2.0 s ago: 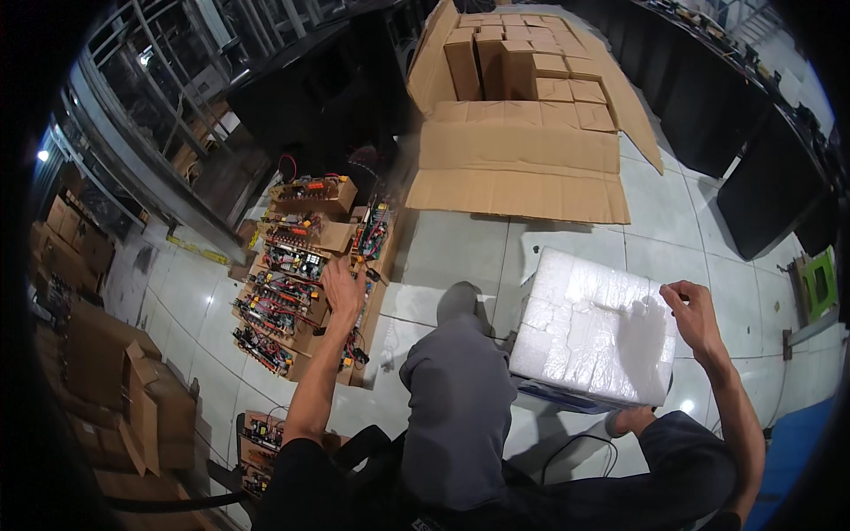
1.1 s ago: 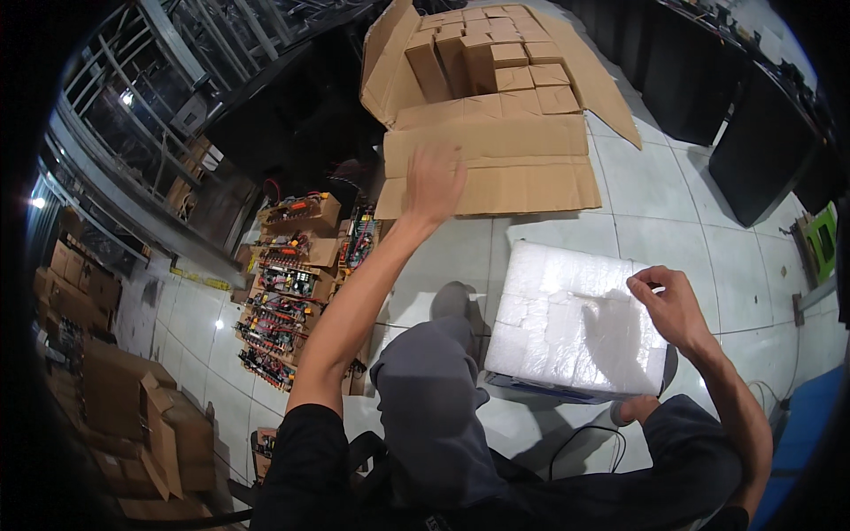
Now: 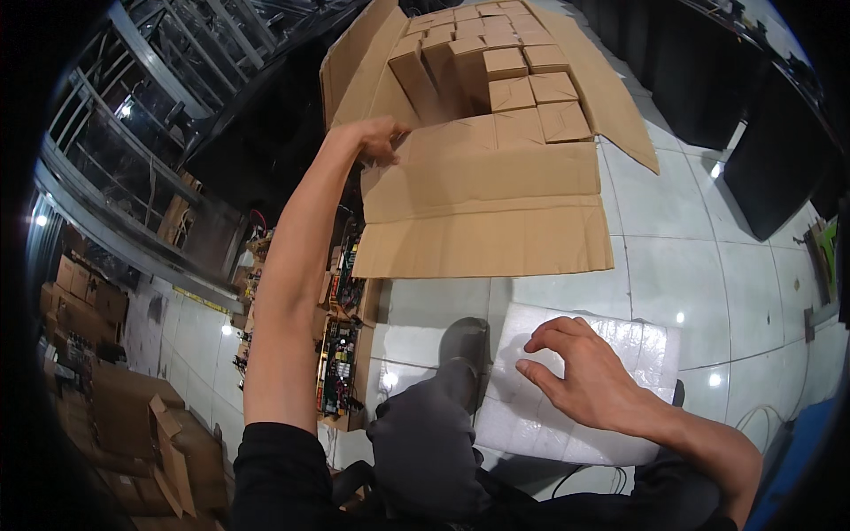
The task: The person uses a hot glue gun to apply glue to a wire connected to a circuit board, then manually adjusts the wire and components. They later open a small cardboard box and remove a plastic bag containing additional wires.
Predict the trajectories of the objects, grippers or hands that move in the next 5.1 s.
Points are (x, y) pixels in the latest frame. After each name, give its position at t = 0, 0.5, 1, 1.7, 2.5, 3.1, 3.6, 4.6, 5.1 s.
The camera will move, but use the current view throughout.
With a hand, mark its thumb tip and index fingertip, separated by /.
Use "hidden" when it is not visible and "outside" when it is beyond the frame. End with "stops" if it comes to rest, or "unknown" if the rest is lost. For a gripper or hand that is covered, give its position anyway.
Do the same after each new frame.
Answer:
long small cardboard box: hidden (382, 154) (397, 142) (363, 39) (587, 328) (562, 357) (585, 364) (599, 374) (589, 393)
left hand: (393, 166)/(408, 132) (395, 163)/(406, 126) (401, 156)/(411, 109) (330, 6)/outside (420, 260)/(442, 263) (449, 281)/(443, 323) (568, 388)/(616, 312) (551, 408)/(641, 339) (553, 418)/(644, 366)
right hand: (526, 368)/(536, 350) (523, 370)/(534, 355) (533, 367)/(542, 354) (546, 375)/(555, 360) (731, 313)/(670, 333) (692, 354)/(641, 394) (677, 369)/(670, 336) (649, 442)/(686, 370) (669, 420)/(680, 389)

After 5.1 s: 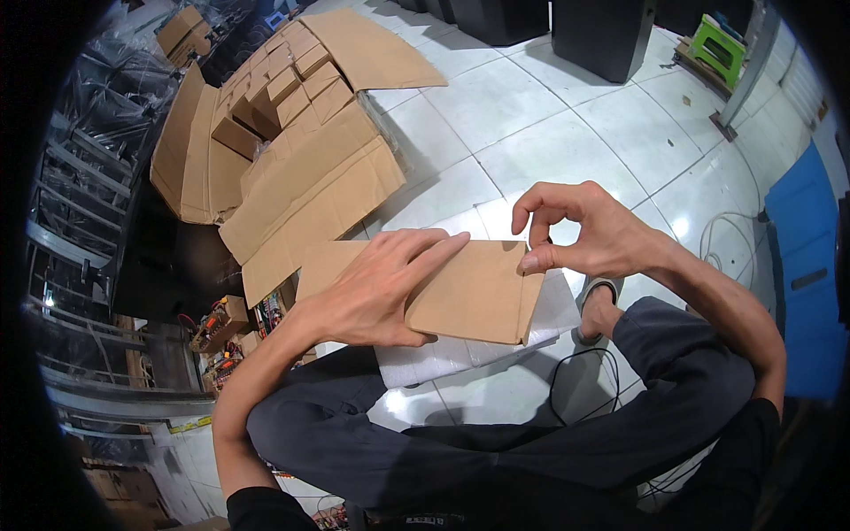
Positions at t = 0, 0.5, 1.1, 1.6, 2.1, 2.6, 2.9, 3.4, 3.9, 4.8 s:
long small cardboard box: (422, 288) (417, 266) (414, 262) (417, 272) (417, 280) (417, 278) (412, 272) (414, 273) (412, 261) (400, 258)
circuit board in clear plastic wrap: hidden hidden (528, 286) (528, 286) (528, 286) (528, 286) (528, 286) (528, 286) (523, 258) (527, 209)
left hand: (424, 331)/(465, 236) (412, 316)/(441, 210) (421, 317)/(445, 209) (427, 317)/(457, 223) (429, 325)/(464, 230) (427, 323)/(464, 229) (418, 317)/(449, 219) (427, 320)/(459, 223) (426, 304)/(442, 206) (430, 291)/(425, 200)
right hand: (530, 269)/(524, 235) (542, 276)/(530, 256) (545, 331)/(555, 301) (526, 274)/(544, 252) (527, 281)/(536, 239) (530, 282)/(521, 235) (536, 215)/(537, 203) (536, 216)/(518, 206) (529, 253)/(531, 242) (544, 187)/(559, 155)

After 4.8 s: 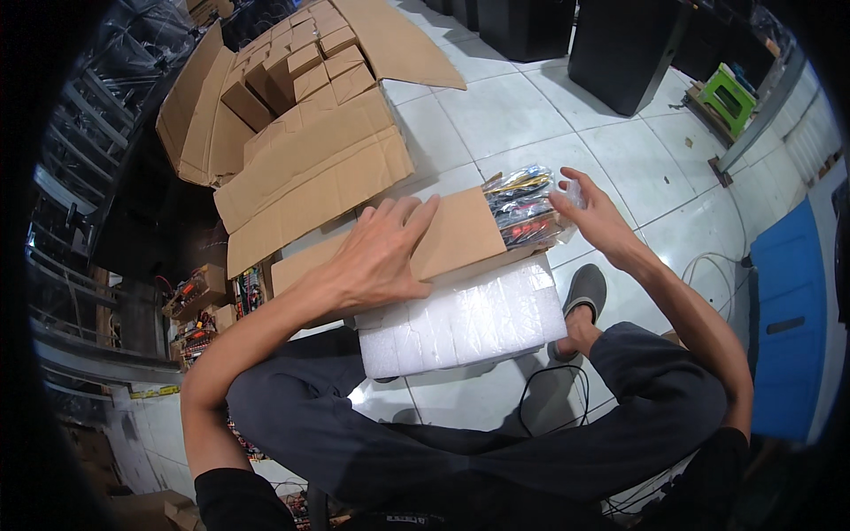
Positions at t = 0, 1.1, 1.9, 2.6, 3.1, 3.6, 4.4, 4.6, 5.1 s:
long small cardboard box: (396, 250) (401, 267) (403, 262) (395, 271) stops
plastic bag of wires: (518, 182) (542, 202) (558, 196) (572, 119) (439, 166) (348, 172) (382, 182) (417, 141) (589, 140)
circuit board in clear plastic wrap: (529, 220) (549, 237) (540, 243) stops
left hand: (424, 285)/(433, 196) (430, 304)/(447, 214) (435, 294)/(449, 211) (468, 260)/(454, 188) (445, 158)/(463, 168) (348, 162)/(361, 175) (395, 185)/(401, 190) (437, 148)/(445, 147) (505, 295)/(507, 205)
right hand: (547, 202)/(564, 174) (585, 214)/(581, 185) (574, 205)/(576, 193) (637, 117)/(617, 126) (495, 240)/(475, 192) (518, 241)/(498, 203) (516, 233)/(506, 203) (496, 211)/(487, 172) (650, 174)/(630, 175)

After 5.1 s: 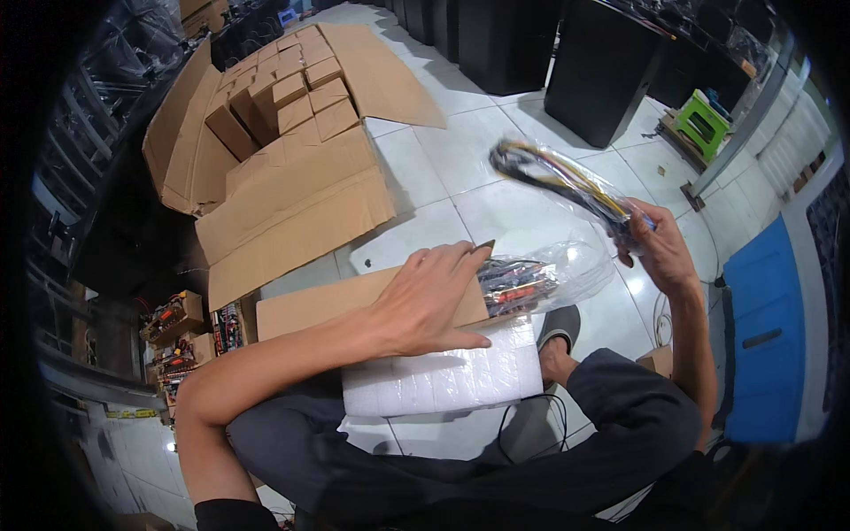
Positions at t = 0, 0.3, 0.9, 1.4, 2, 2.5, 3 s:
long small cardboard box: (372, 305) (367, 303) (369, 301) (369, 302) (392, 270) (365, 284) (384, 287)
plastic bag of wires: (564, 186) (576, 221) (527, 245) (527, 245) (643, 121) (606, 226) (578, 272)
circuit board in clear plastic wrap: (518, 285) (518, 285) (518, 285) (519, 285) (603, 217) (574, 288) (564, 330)
left hand: (482, 335)/(484, 249) (471, 334)/(473, 247) (459, 327)/(460, 234) (462, 330)/(463, 238) (497, 310)/(467, 137) (470, 345)/(474, 212) (461, 361)/(499, 246)
right hand: (622, 218)/(603, 218) (618, 224)/(608, 222) (570, 250)/(554, 240) (578, 247)/(565, 236) (773, 128)/(755, 94) (720, 264)/(704, 263) (665, 291)/(649, 282)

